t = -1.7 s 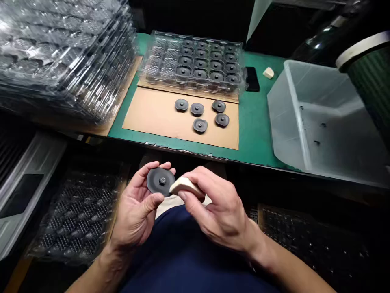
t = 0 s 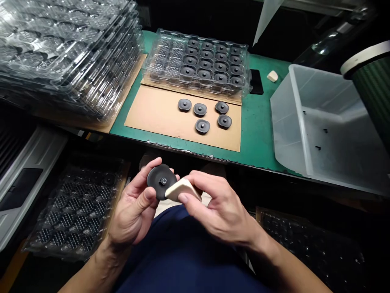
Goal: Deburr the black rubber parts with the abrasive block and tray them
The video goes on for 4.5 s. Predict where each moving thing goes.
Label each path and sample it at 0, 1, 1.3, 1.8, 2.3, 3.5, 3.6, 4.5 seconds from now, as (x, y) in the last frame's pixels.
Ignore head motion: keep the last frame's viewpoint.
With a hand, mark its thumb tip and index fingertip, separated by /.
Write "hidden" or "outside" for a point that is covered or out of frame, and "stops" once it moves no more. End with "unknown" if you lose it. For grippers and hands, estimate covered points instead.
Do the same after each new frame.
cream abrasive block: (181, 190) (179, 190) (179, 183) (177, 185) (165, 189) (168, 186) (167, 191) (164, 193)
black rubber disc: (162, 181) (160, 183) (162, 181) (158, 177) (162, 192) (151, 178) (153, 179) (158, 203)
left hand: (156, 184)/(158, 160) (149, 174)/(159, 163) (151, 174)/(160, 162) (149, 174)/(156, 159) (155, 179)/(169, 172) (159, 193)/(145, 168) (158, 194)/(143, 169) (156, 187)/(167, 194)
right hand: (182, 188)/(185, 196) (182, 189)/(189, 198) (181, 186)/(186, 195) (180, 184)/(186, 194) (175, 188)/(169, 187) (165, 188)/(176, 200) (164, 193)/(176, 204) (172, 195)/(171, 192)

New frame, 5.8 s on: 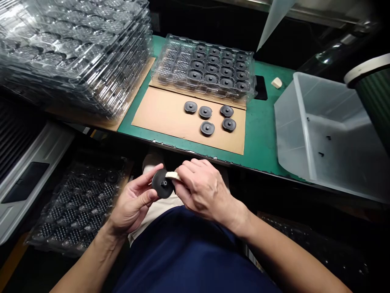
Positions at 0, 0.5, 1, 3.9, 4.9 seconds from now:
cream abrasive block: (173, 176) (189, 160) (212, 155) hidden (178, 182)
black rubber disc: (163, 184) (168, 190) (166, 186) (65, 63) (65, 63)
black rubber disc: (190, 107) (190, 107) (190, 107) (180, 191) (159, 175)
left hand: (160, 189)/(160, 166) (168, 178)/(176, 173) (182, 186)/(172, 165) (171, 171)/(170, 167) (158, 182)/(156, 156)
right hand: (176, 179)/(184, 185) (189, 165)/(184, 162) (211, 159)/(212, 168) unknown

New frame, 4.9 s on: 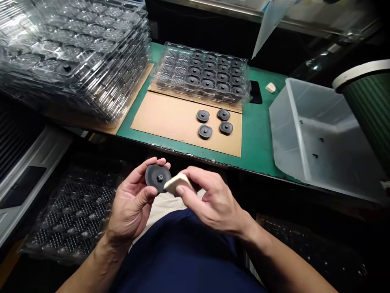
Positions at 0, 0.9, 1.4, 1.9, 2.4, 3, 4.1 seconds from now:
cream abrasive block: (177, 184) (179, 175) (172, 177) (165, 187) (170, 186) (169, 184) (175, 178)
black rubber disc: (158, 177) (168, 186) (167, 189) (164, 195) (162, 194) (156, 172) (162, 182)
left hand: (158, 184)/(155, 159) (158, 181)/(162, 163) (155, 178)/(167, 167) (154, 179)/(167, 172) (156, 178)/(169, 174) (158, 181)/(149, 158) (152, 176)/(159, 166)
right hand: (181, 182)/(179, 186) (184, 181)/(183, 185) (179, 184)/(174, 180) (175, 188)/(170, 188) (176, 189)/(172, 188) (171, 181)/(181, 193) (178, 182)/(186, 189)

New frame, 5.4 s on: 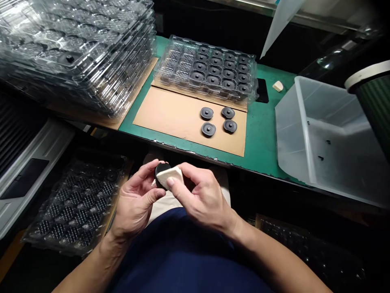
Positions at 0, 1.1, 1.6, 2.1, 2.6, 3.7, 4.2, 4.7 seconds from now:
cream abrasive block: (170, 177) (176, 174) (174, 172) (162, 190) (209, 150) (244, 141) stops
black rubber disc: (163, 174) (161, 177) (158, 173) (158, 199) (168, 188) (163, 173) (17, 15) (42, 47)
left hand: (167, 187)/(154, 160) (156, 176)/(160, 164) (157, 182)/(149, 157) (155, 182)/(165, 192) (170, 188)/(174, 167) (175, 155)/(174, 156) (6, 3)/outside (35, 35)/(26, 37)
right hand: (171, 182)/(179, 194) (176, 180)/(181, 186) (176, 177)/(183, 185) (170, 189)/(166, 188) (208, 155)/(203, 149) (242, 141)/(242, 147) unknown

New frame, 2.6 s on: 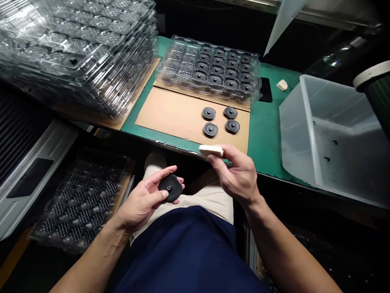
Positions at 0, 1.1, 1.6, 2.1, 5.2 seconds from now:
cream abrasive block: (211, 151) (247, 141) (246, 141) (246, 140) hidden
black rubber disc: (170, 188) (166, 172) (23, 13) (47, 47) (42, 52)
left hand: (172, 189)/(176, 168) (177, 156)/(176, 156) (12, 6)/outside (40, 37)/(31, 39) unknown
right hand: (210, 155)/(205, 150) (245, 141)/(245, 147) unknown

